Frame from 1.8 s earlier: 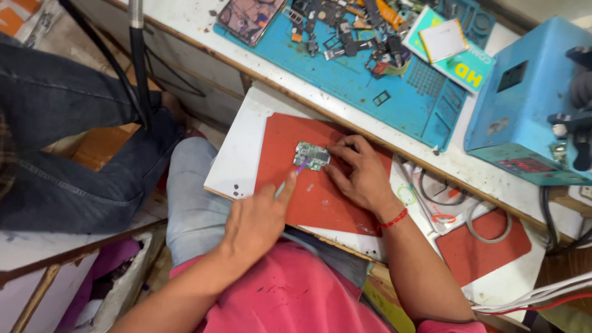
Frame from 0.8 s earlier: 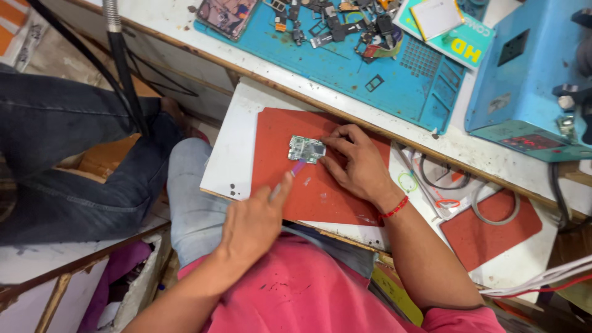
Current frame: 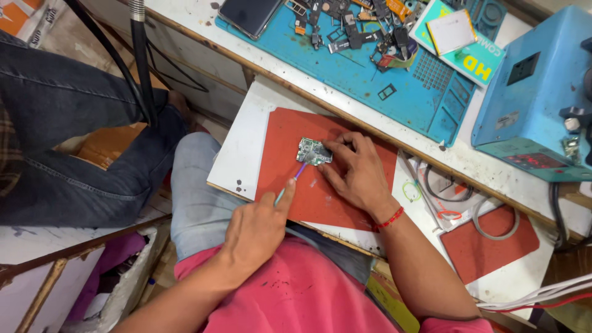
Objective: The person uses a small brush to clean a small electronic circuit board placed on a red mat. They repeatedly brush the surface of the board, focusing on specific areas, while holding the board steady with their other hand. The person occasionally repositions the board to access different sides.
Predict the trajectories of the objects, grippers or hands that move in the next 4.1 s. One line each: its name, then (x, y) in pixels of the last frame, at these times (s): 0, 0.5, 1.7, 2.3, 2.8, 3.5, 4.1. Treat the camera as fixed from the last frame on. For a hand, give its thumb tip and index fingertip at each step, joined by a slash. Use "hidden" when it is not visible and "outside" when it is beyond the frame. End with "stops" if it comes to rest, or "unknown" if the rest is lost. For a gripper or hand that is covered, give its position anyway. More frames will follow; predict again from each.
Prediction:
purple toothbrush: (296, 178) (294, 157) (293, 160) (292, 146) (293, 178) (286, 179) (302, 175)
left hand: (274, 212)/(290, 179) (274, 193)/(286, 161) (275, 198)/(286, 165) (272, 190)/(286, 156) (268, 209)/(284, 178) (264, 212)/(280, 179) (297, 195)/(308, 188)
right hand: (323, 167)/(326, 143) (322, 170)/(325, 144) (323, 166)/(326, 141) (326, 165)/(327, 140) (321, 167)/(320, 141) (321, 165)/(321, 140) (300, 185)/(288, 178)

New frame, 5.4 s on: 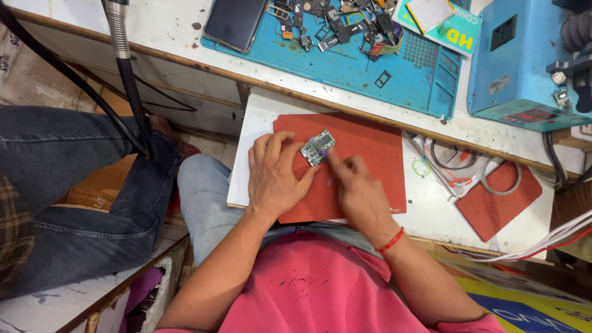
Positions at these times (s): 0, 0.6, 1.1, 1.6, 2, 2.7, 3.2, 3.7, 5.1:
purple toothbrush: (325, 155) (314, 156) (320, 148) (328, 137) (323, 145) (318, 155) (331, 146) (331, 143) (330, 159)
right hand: (341, 179)/(330, 150) (345, 187)/(319, 158) (344, 175)/(326, 144) (351, 169)/(336, 138) (352, 173)/(332, 144) (343, 184)/(320, 153) (354, 175)/(336, 144) (352, 175)/(337, 142) (348, 189)/(334, 157)

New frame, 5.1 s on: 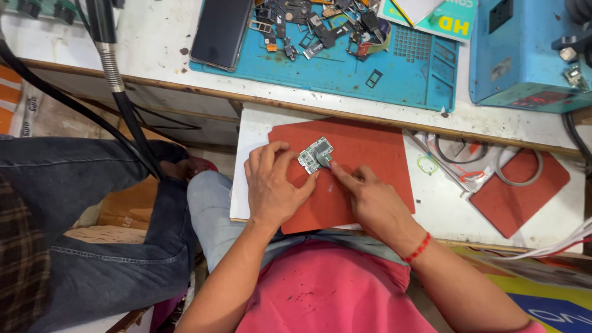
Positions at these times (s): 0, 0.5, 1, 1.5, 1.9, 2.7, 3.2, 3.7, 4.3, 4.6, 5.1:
purple toothbrush: (328, 164) (318, 169) (327, 156) (330, 153) (326, 148) (314, 166) (325, 152) (326, 147) (319, 165) (326, 153) (327, 155)
left hand: (315, 175)/(296, 155) (314, 179)/(298, 155) (312, 183)/(296, 166) (310, 180)/(294, 161) (309, 182)/(293, 163) (311, 182)/(294, 164) (310, 184)/(293, 167) (310, 183)/(293, 165) (310, 182)/(293, 164) (310, 186)/(295, 168) (309, 182)/(289, 161)
right hand: (351, 191)/(332, 162) (349, 194)/(321, 169) (344, 177)/(332, 155) (347, 174)/(335, 150) (352, 176)/(334, 148) (344, 186)/(320, 163) (350, 171)/(331, 149) (350, 170)/(333, 145) (351, 186)/(324, 163) (353, 176)/(334, 151) (350, 177)/(331, 152)

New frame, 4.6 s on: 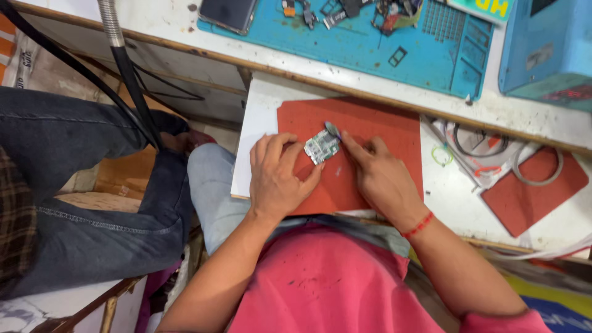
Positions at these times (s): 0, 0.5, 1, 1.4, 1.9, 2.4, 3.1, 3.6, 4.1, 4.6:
purple toothbrush: (338, 135) (339, 137) (316, 138) (307, 143) (335, 138) (335, 138) (329, 133) stops
left hand: (317, 168)/(303, 147) (316, 164)/(298, 139) (315, 179)/(312, 162) (318, 177)/(314, 162) (316, 168)/(298, 136) (316, 163)/(303, 142) (314, 158)/(302, 134) (318, 161)/(302, 139) (317, 162)/(303, 137) (316, 160)/(298, 141)
right hand: (363, 162)/(346, 133) (360, 163)/(343, 135) (343, 168)/(325, 137) (337, 173)/(318, 143) (357, 166)/(343, 139) (358, 166)/(343, 137) (353, 167)/(337, 136) (362, 163)/(345, 132) stops

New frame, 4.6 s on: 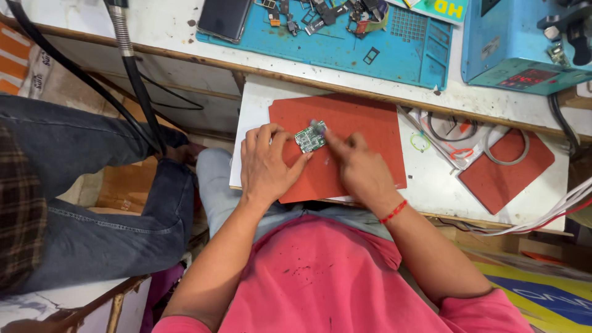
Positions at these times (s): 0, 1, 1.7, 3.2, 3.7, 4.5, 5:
purple toothbrush: (322, 131) (315, 134) (320, 123) (309, 143) (324, 134) stops
right hand: (347, 158)/(329, 132) (344, 157)/(321, 133) (347, 147)/(327, 122) (331, 170)/(315, 142) (347, 159)/(332, 135) (345, 163)/(327, 140) (348, 160)/(332, 135)

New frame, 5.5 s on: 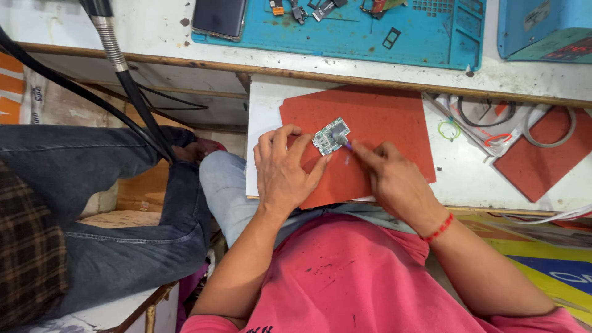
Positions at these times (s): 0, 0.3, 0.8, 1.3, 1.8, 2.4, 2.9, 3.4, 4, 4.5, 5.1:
purple toothbrush: (348, 145) (345, 132) (341, 123) (337, 125) (338, 133) (335, 127) (329, 149) (333, 146) (328, 147) (341, 139) (339, 135)
right hand: (370, 168)/(351, 139) (371, 157)/(353, 129) (370, 148)/(349, 121) (369, 152)/(346, 123) (372, 151)/(337, 135) (369, 142)/(340, 124) (359, 175)/(337, 144) (358, 176)/(339, 146) (353, 168)/(333, 143) (365, 162)/(348, 135) (362, 154)/(348, 131)

